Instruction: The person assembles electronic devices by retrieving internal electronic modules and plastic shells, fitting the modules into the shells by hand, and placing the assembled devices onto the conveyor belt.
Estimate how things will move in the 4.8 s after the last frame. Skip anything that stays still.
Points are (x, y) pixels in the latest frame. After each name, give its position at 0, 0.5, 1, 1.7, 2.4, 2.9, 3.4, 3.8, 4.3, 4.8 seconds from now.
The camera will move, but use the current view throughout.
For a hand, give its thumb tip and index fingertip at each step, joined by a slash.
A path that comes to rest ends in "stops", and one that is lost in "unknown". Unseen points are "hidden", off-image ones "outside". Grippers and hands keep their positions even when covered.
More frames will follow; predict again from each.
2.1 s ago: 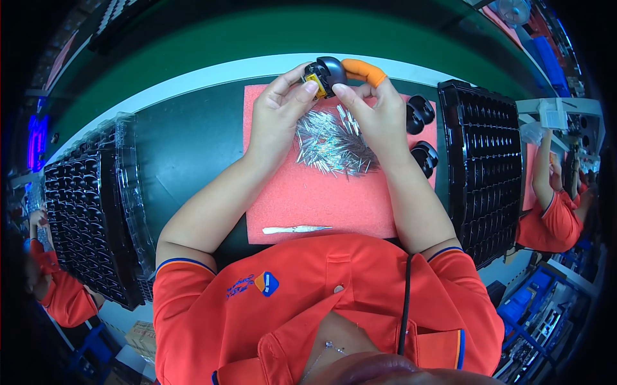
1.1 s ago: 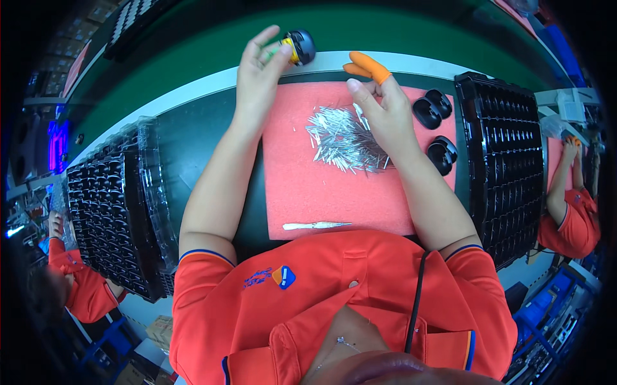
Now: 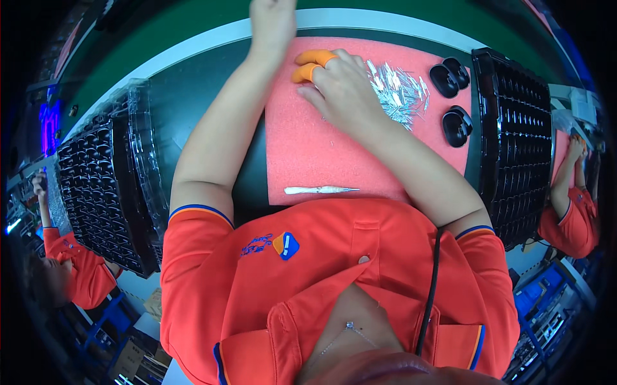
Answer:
dark oval plastic shell: (457, 73) (457, 73) (457, 73) (457, 73) (405, 15) (356, 20) (380, 30) (386, 23) stops
right hand: (304, 89)/(304, 77) (322, 79)/(323, 68) (342, 66)/(342, 54) (474, 68)/(473, 63) (426, 17)/(407, 16) (378, 18)/(360, 7) (397, 25)/(377, 17) (404, 20)/(382, 16) stops

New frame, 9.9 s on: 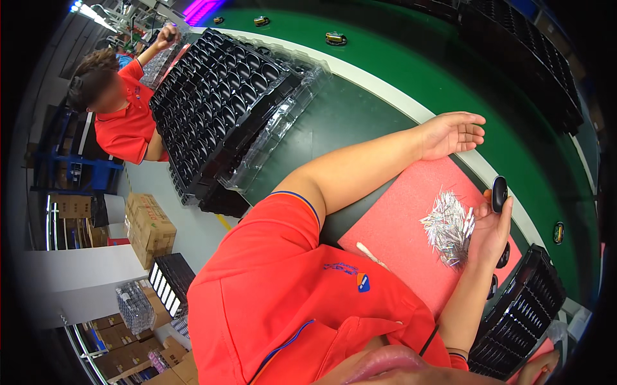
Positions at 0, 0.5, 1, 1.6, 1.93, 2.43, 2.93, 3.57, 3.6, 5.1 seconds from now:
dark oval plastic shell: (499, 194) (503, 196) (500, 196) (504, 191) (508, 190) (502, 186) (503, 190) (494, 165) (490, 156) (487, 118)
electronic module with yellow battery: (335, 38) (375, 46) (394, 51) (497, 179) (510, 192) (510, 196) (507, 193) (498, 167) (496, 157) (482, 114)
left hand: (472, 116)/(481, 122) (368, 42)/(366, 24) (399, 55)/(390, 44) (470, 149)/(478, 137) (479, 172)/(485, 153) (483, 178)/(486, 163) (482, 180)/(487, 162) (481, 159)/(484, 129) (479, 149)/(479, 118) (427, 64)/(425, 53)
right hand: (513, 198)/(497, 188) (515, 202)/(503, 186) (515, 200)/(500, 185) (510, 197)/(505, 183) (504, 197)/(511, 183) (489, 193)/(502, 181) (486, 193)/(505, 186) (494, 193)/(499, 184) (491, 193)/(497, 186) (502, 248)/(508, 250)

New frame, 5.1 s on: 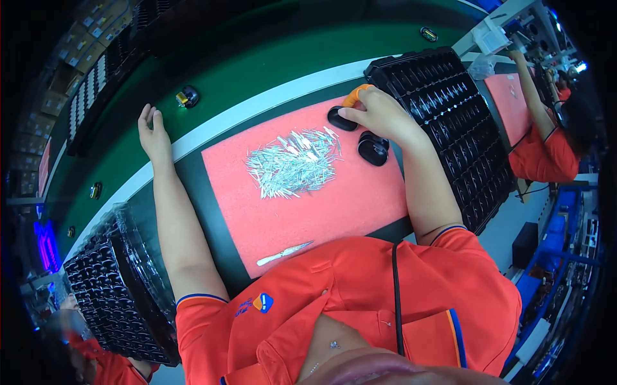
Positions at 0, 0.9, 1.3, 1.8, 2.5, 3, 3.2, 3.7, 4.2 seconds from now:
dark oval plastic shell: (342, 117) (269, 114) (265, 125) (262, 134) (262, 104) (262, 92) stops
electronic module with yellow battery: (95, 191) (95, 191) (95, 191) (126, 164) (223, 108) (244, 107) stops
left hand: (156, 111)/(149, 105) (162, 109)/(153, 104) (127, 132)/(114, 136) (116, 150)/(112, 153) (222, 105)/(224, 92) (247, 104)/(247, 95) stops
right hand: (344, 113)/(353, 105) (269, 95)/(269, 105) (261, 109)/(262, 108) (259, 119)/(262, 114) (274, 94)/(265, 91) (270, 97)/(272, 76) stops

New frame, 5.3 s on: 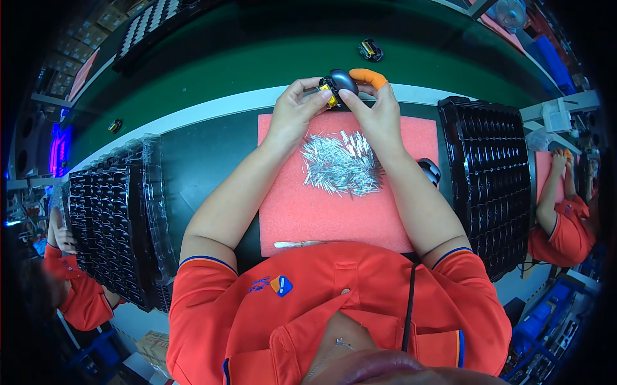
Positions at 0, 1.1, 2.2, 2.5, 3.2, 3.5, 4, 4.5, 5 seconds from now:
dark oval plastic shell: (343, 84) (263, 54) (288, 49) stops
electronic module with yellow battery: (328, 92) (247, 56) (279, 51) stops
dark oval plastic shell: (430, 169) (430, 169) (428, 162) (436, 145) (352, 93) (351, 94) (345, 102) (349, 95) (348, 91)
electronic module with yellow battery: (115, 126) (115, 126) (115, 126) (115, 126) (115, 126) (115, 126) (148, 101) (186, 79) (289, 74)
left hand: (327, 90)/(325, 80) (247, 49)/(234, 40) (226, 47)/(224, 41) (227, 47)/(225, 41) (236, 48)/(231, 42) (182, 67)/(166, 63) (182, 76)/(172, 68) (192, 75)/(179, 79) (277, 58)/(290, 59)
right hand: (342, 94)/(356, 74) (325, 109)/(334, 99) (433, 165)/(440, 158) (438, 151)/(447, 140) (375, 84)/(357, 91) (372, 86)/(353, 89) (367, 88)/(351, 84) (365, 86)/(350, 82) (361, 88)/(353, 78)

